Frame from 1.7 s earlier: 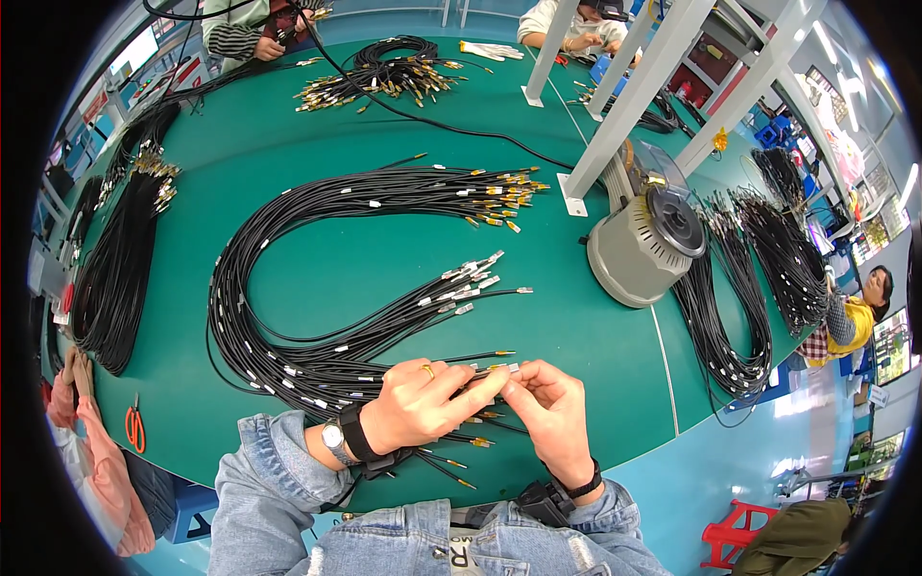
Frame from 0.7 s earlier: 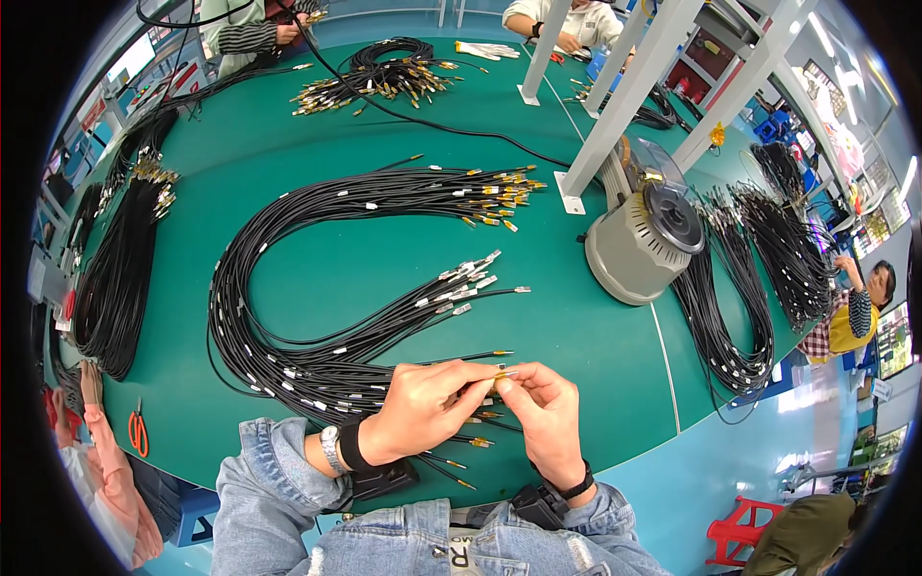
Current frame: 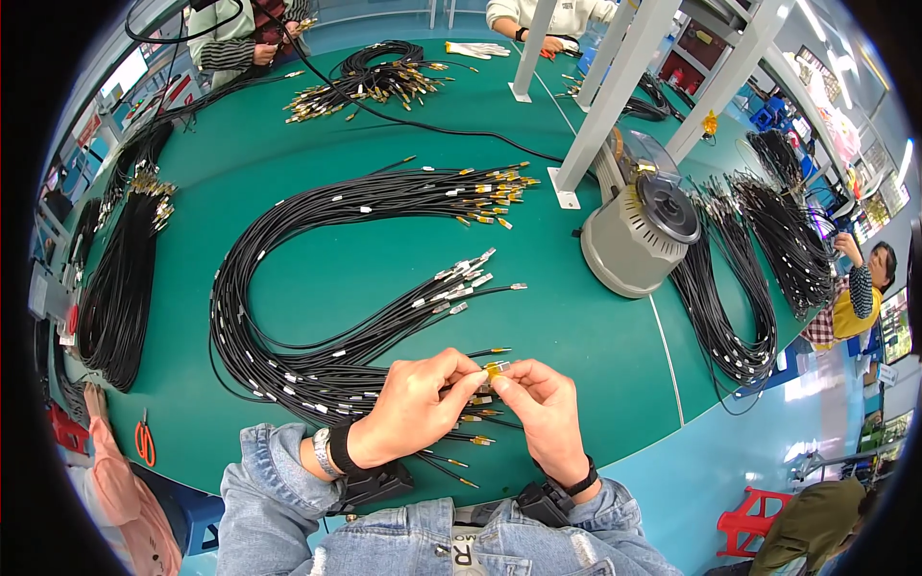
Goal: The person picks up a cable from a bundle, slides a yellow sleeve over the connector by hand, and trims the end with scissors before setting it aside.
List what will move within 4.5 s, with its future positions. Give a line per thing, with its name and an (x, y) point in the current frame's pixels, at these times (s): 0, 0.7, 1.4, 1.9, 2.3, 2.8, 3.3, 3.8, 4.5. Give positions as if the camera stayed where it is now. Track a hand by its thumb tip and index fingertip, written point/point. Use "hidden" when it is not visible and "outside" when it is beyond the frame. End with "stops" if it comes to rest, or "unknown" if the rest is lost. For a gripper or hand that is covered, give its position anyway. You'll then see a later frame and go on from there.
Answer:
black cable with connector: (475, 376) (479, 383) (511, 407) (511, 407) (511, 407) (511, 407) (511, 407) hidden hidden
black cable with connector: hidden hidden hidden hidden hidden hidden (430, 317) (474, 326) (470, 353)
yellow tape sleeve: (493, 370) (493, 381) (542, 423) (542, 423) (542, 423) (542, 423) (542, 423) hidden hidden
yellow tape sleeve: hidden hidden hidden hidden hidden hidden (574, 309) (527, 350) (520, 325)
left hand: (478, 379)/(468, 378) (483, 382)/(481, 401) (490, 410)/(482, 399) (442, 335)/(435, 325) (441, 328)/(432, 320) (424, 324)/(418, 311) (421, 326)/(415, 316) (468, 338)/(470, 319) (464, 357)/(467, 350)
right hand: (497, 384)/(493, 379) (499, 385)/(497, 380) (552, 350)/(544, 348) (643, 208)/(629, 206) (647, 199)/(637, 197) (684, 204)/(691, 197) (573, 323)/(565, 321) (524, 362)/(520, 363) (498, 349)/(507, 326)

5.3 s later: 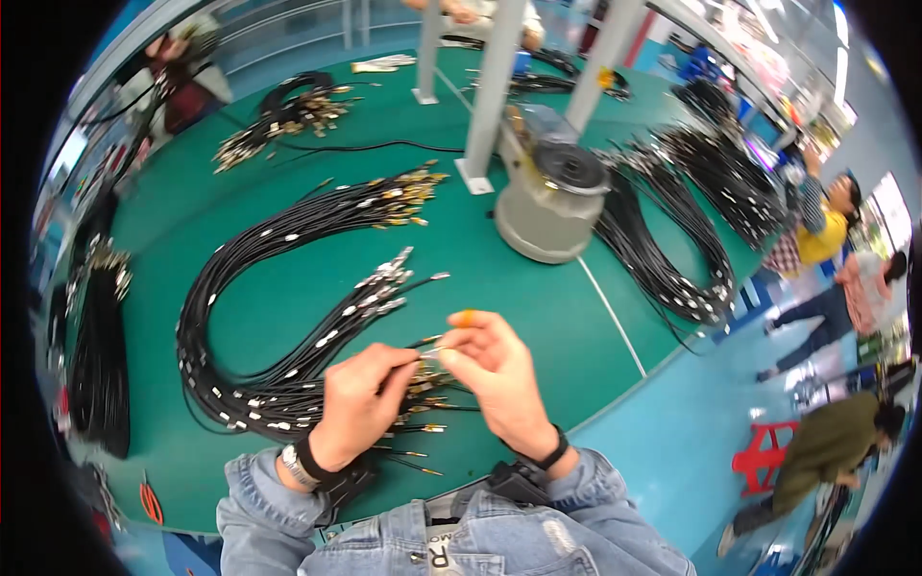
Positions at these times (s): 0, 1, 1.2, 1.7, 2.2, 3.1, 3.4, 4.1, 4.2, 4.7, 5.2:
black cable with connector: (413, 359) (438, 373) (437, 374) (437, 375) (431, 378) (439, 370) (440, 371) (435, 374) stops
yellow tape sleeve: (464, 317) (446, 373) stops
left hand: (410, 369)/(409, 356) (412, 383)/(419, 365) (413, 384)/(420, 366) (415, 384)/(420, 368) (420, 387)/(427, 371) (413, 384)/(428, 361) (416, 383)/(428, 358) (424, 379)/(418, 371) (423, 378)/(419, 371) (426, 380)/(422, 379) (420, 378)/(422, 392)
right hand: (439, 358)/(445, 321) (442, 381)/(433, 386) (443, 381)/(435, 384) (445, 379)/(436, 383) (444, 377)/(435, 383) (449, 385)/(441, 376) (444, 381)/(439, 382) (440, 379)/(437, 381) (440, 380)/(436, 382) (440, 380)/(440, 382) (433, 374)/(434, 374)

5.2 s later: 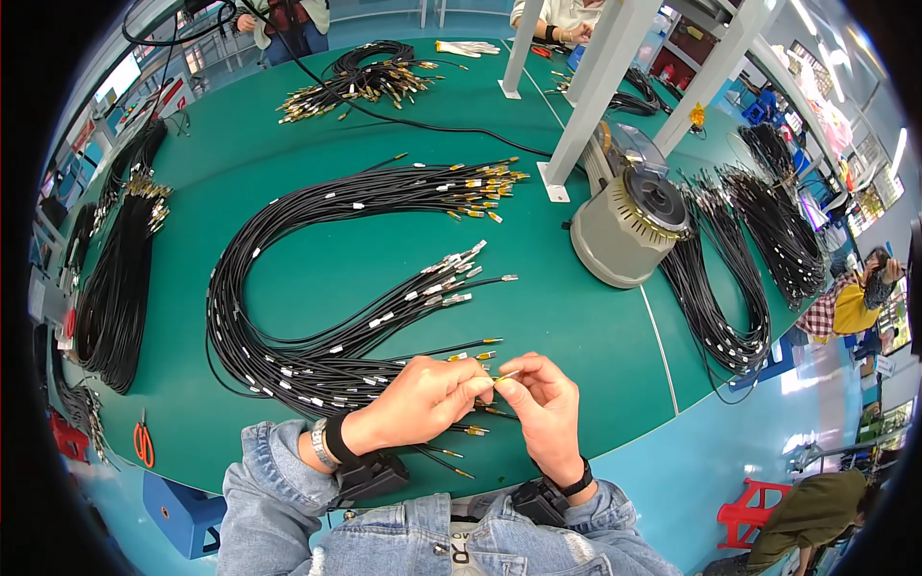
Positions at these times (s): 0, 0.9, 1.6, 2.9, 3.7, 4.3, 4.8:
black cable with connector: (486, 383) (440, 431) (506, 397) (506, 397) hidden hidden hidden
black cable with connector: hidden hidden hidden (447, 324) (435, 348) (449, 349) (450, 345)
yellow tape sleeve: (497, 380) (466, 427) (533, 410) (533, 410) hidden hidden hidden
yellow tape sleeve: hidden hidden hidden hidden (496, 308) (502, 310) (460, 351)
left hand: (486, 383)/(481, 396) (451, 417)/(428, 452) (432, 320)/(432, 304) (443, 329)/(436, 321) (420, 352)/(417, 345) (450, 353)/(449, 339) (450, 350)/(452, 344)
right hand: (498, 381)/(497, 380) (453, 435)/(458, 419) (656, 305)/(646, 310) (706, 186)/(701, 191) (481, 339)/(494, 306) (482, 351)/(499, 314) (464, 361)/(465, 358)

